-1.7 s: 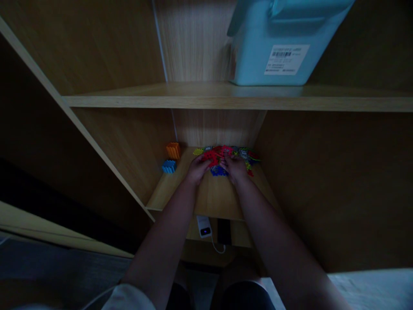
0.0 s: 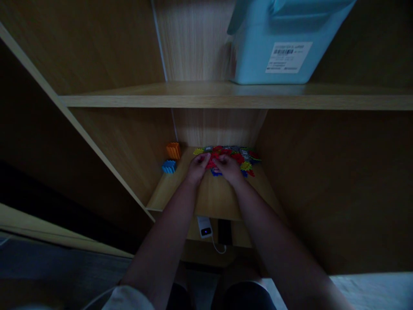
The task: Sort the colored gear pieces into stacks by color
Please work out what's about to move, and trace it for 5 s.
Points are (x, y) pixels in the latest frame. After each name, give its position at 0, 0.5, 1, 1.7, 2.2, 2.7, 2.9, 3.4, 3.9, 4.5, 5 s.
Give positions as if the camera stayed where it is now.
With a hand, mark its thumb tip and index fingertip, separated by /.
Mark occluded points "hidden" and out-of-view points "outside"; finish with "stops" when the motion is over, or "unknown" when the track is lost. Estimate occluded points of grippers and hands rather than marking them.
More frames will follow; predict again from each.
right hand: (211, 159)/(215, 160) (224, 154)/(228, 154) (223, 153)/(224, 157) (217, 154)/(222, 157) (232, 150)/(238, 150) (219, 155)/(220, 159) (219, 157)/(223, 152) (212, 158)/(214, 154) (218, 152)/(221, 158) (220, 151)/(224, 155) (221, 152)/(224, 155)

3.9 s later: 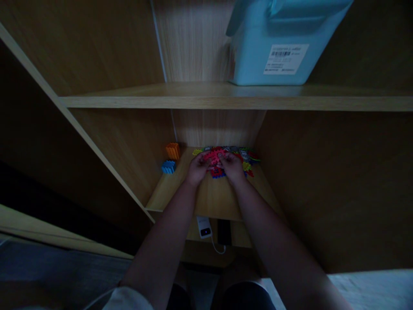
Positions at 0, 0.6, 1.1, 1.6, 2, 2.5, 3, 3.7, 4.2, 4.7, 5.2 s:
stack of light blue gear pieces: (168, 167) (168, 167) (168, 167) (168, 167) (168, 167) (168, 167) (165, 168) (182, 169) (194, 170) (186, 165) (186, 164)
right hand: (217, 152)/(220, 158) (220, 151)/(223, 156) (220, 152)/(224, 155) (226, 156)/(226, 162) (239, 154)/(245, 149) (217, 157)/(216, 157) (231, 154)/(230, 151) (228, 156)/(226, 154) (220, 155)/(219, 156) (195, 181)/(197, 178) (205, 163)/(206, 162)

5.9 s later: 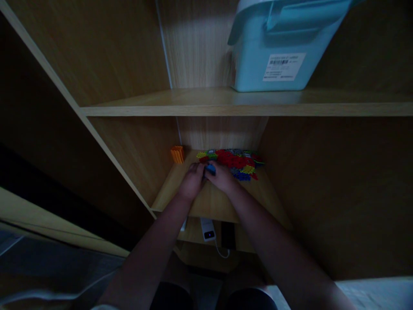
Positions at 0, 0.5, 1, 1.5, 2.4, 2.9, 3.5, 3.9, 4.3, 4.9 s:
pile of mixed colored gear pieces: (231, 162) (231, 162) (231, 162) (231, 162) (226, 162) (226, 163) (221, 164) (231, 164) stops
left hand: (205, 176)/(208, 167) (205, 176)/(208, 166) (209, 175)/(208, 165) (205, 169)/(204, 165) (201, 169)/(205, 166) (190, 167)/(193, 163) (184, 168)/(184, 162) (176, 164)/(178, 164) stops
right hand: (205, 171)/(204, 165) (202, 172)/(201, 163) (205, 168)/(206, 161) (213, 155)/(215, 150) (214, 166)/(212, 163) (197, 190)/(198, 182) (232, 159)/(227, 154) (190, 163)/(186, 152) (182, 160)/(174, 150) (186, 159)/(183, 145)

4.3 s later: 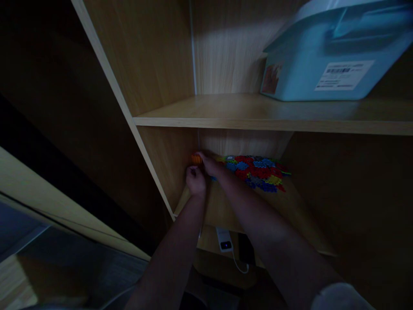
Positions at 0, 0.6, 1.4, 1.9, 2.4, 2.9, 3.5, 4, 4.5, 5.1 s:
pile of mixed colored gear pieces: (252, 171) (252, 171) (242, 169) (241, 169) (241, 170) (240, 170) (252, 167) (260, 168) (266, 169) (263, 171)
left hand: (196, 169)/(198, 168) (198, 168)/(200, 168) (208, 170)/(209, 169) (217, 170)/(212, 168) (231, 166)/(223, 160) (219, 164)/(219, 162) (224, 163)/(228, 165) unknown
right hand: (201, 165)/(194, 154) (206, 164)/(203, 149) (265, 153)/(265, 150) (258, 165)/(267, 161) (240, 177)/(245, 158) (260, 168)/(262, 159) (231, 182)/(232, 168) (241, 178)/(245, 166) (244, 180)/(244, 172) (245, 185)/(241, 182)

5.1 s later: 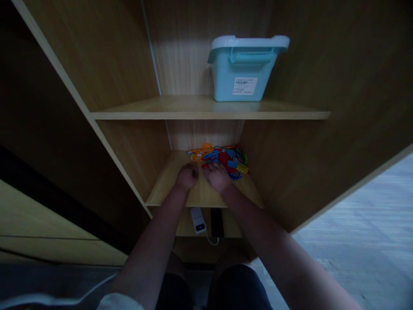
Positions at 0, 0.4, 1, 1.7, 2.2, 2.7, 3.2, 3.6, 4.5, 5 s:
red gear piece: (205, 166) (205, 166) (205, 166) (202, 169) (199, 171) (196, 175) (198, 175) (198, 175) (199, 177) (199, 178)
left hand: (195, 172)/(198, 172) (195, 173)/(198, 173) (195, 172)/(198, 173) (202, 172)/(200, 171) (199, 174)/(198, 174) (199, 179)/(196, 171) (197, 179)/(196, 173) (197, 179)/(196, 174) (200, 183)/(198, 174) (199, 182)/(198, 174)
right hand: (208, 172)/(206, 170) (216, 170)/(220, 166) (219, 170)/(220, 165) (212, 172)/(212, 167) (219, 171)/(223, 168) (222, 171)/(221, 171) (222, 171)/(224, 170) (217, 169)/(219, 168) (204, 181)/(203, 176) (210, 178)/(203, 180)

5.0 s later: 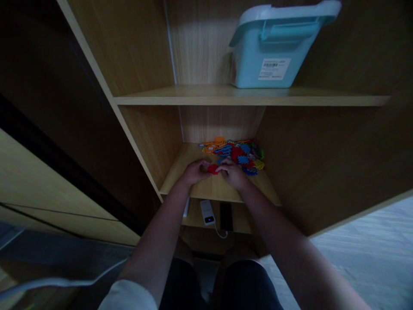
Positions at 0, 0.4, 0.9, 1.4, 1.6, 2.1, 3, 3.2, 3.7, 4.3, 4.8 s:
red gear piece: hidden hidden hidden hidden hidden hidden hidden hidden (219, 154) (206, 158) (211, 160)
left hand: (211, 175)/(210, 166) (211, 175)/(210, 166) (210, 173)/(211, 166) (208, 173)/(209, 167) (208, 173)/(210, 167) (207, 173)/(209, 167) (208, 174)/(210, 168) (208, 173)/(210, 167) (207, 166)/(207, 157) (204, 160)/(206, 159) (205, 162)/(210, 158)
right hand: (222, 171)/(215, 172) (216, 173)/(215, 173) (217, 173)/(213, 173) (216, 173)/(213, 172) (216, 173)/(213, 172) (215, 173)/(214, 171) (229, 164)/(229, 161) (229, 164)/(228, 160) (226, 165)/(217, 157) (226, 165)/(217, 162) (216, 167)/(215, 159)

